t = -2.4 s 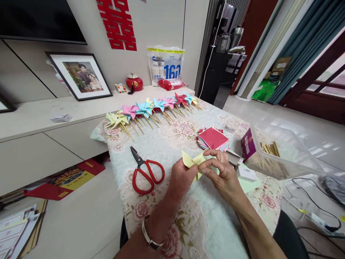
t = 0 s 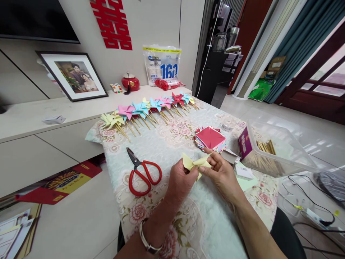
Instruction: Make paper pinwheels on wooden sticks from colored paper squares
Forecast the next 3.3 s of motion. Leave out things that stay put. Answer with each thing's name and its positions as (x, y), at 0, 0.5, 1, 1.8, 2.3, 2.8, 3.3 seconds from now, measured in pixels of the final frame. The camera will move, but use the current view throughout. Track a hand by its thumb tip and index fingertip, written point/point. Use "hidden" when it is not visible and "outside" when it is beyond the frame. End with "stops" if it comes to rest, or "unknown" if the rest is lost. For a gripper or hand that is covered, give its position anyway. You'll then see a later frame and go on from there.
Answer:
left hand: (200, 168)/(196, 168) (199, 167)/(197, 165) (198, 169)/(196, 167) (199, 169)/(196, 168) (202, 169)/(198, 167) (201, 167)/(198, 165) (203, 169)/(202, 164)
right hand: (199, 166)/(203, 149) (199, 165)/(202, 151) (198, 166)/(202, 152) (201, 166)/(200, 154) (201, 166)/(200, 155) (203, 163)/(201, 163) (200, 169)/(203, 174)

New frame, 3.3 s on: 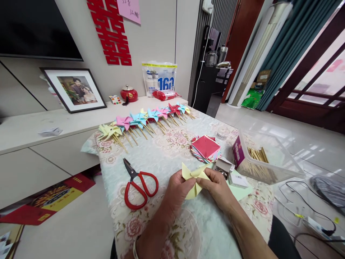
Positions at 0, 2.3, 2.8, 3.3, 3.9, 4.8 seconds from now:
yellow paper pinwheel: (194, 178) (178, 165) (176, 166) (188, 174) (189, 174) (184, 201)
left hand: (199, 178)/(198, 173) (180, 166)/(181, 159) (178, 165)/(177, 161) (191, 176)/(187, 174) (193, 178)/(189, 177) (172, 166)/(184, 170)
right hand: (196, 178)/(199, 183) (198, 171)/(200, 173) (189, 182)/(185, 175) (188, 177)/(190, 180) (189, 177)/(192, 180) (185, 202)/(183, 203)

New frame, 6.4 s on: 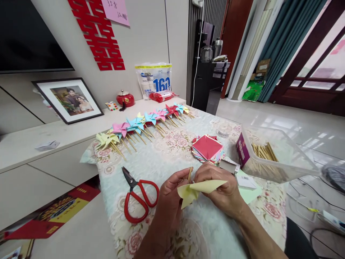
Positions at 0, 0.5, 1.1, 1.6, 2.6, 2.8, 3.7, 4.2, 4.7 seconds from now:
yellow paper pinwheel: (196, 189) (201, 187) (201, 187) (201, 187) (204, 187) (205, 188) (205, 191) (205, 192) (201, 184)
left hand: (190, 179)/(190, 171) (192, 184)/(194, 175) (192, 183)/(195, 176) (192, 185)/(195, 177) (189, 184)/(196, 178) (189, 185)/(196, 178) (184, 190)/(195, 179) (185, 192)/(196, 181) (190, 189)/(202, 185)
right hand: (198, 185)/(197, 189) (203, 178)/(198, 183) (202, 179)/(197, 183) (203, 178)/(196, 184) (203, 178)/(199, 185) (203, 178)/(199, 185) (202, 183)/(197, 183) (205, 185)/(199, 186) (206, 181)/(205, 187)

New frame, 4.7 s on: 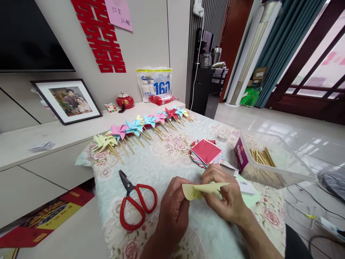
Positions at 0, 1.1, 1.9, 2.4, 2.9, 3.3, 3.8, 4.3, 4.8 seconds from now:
yellow paper pinwheel: (201, 189) (191, 178) (196, 177) (202, 176) (179, 170) (179, 170) (185, 172) (182, 172) (164, 158)
wooden stick: hidden (188, 192) (192, 193) (195, 194) (183, 204) (183, 202) (188, 207) (188, 203) (178, 179)
left hand: (189, 194)/(201, 190) (193, 194)/(195, 187) (196, 189)/(195, 178) (198, 193)/(198, 181) (187, 185)/(181, 179) (188, 185)/(182, 177) (195, 187)/(190, 176) (192, 185)/(187, 173) (175, 168)/(169, 166)
right hand: (205, 186)/(204, 192) (204, 173)/(195, 168) (200, 177)/(201, 174) (200, 175)/(202, 175) (199, 173)/(194, 173) (194, 179)/(187, 173) (193, 182)/(194, 185) (195, 182)/(193, 185) (187, 190)/(186, 196)

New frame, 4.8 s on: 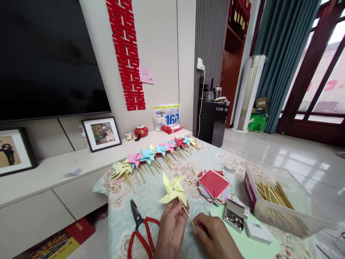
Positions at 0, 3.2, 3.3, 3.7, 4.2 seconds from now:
yellow paper pinwheel: (174, 189) (123, 168) stops
wooden stick: (187, 213) (131, 181) stops
left hand: (184, 201)/(178, 197) (195, 204)/(199, 199) unknown
right hand: (196, 228)/(195, 236) (187, 224)/(178, 219) (201, 200)/(195, 199) (221, 187)/(213, 181) (223, 191)/(215, 184)

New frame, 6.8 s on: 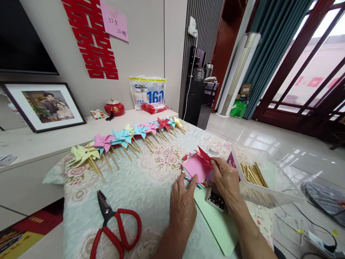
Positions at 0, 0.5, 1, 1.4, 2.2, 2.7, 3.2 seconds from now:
red paper square: (205, 158) (209, 155) (207, 157) (208, 155) (212, 158) (202, 163) (165, 187)
left hand: (185, 193)/(196, 175) (186, 193)/(194, 175) (192, 186)/(197, 171) (193, 186)/(196, 171) (193, 187)/(196, 172) (187, 186)/(190, 174) (155, 178)/(170, 174)
right hand: (213, 160)/(209, 160) (216, 159)/(211, 159) (216, 160)/(212, 160) (219, 159)/(215, 157) (225, 159)/(220, 156) (214, 163)/(208, 159) (183, 193)/(175, 192)

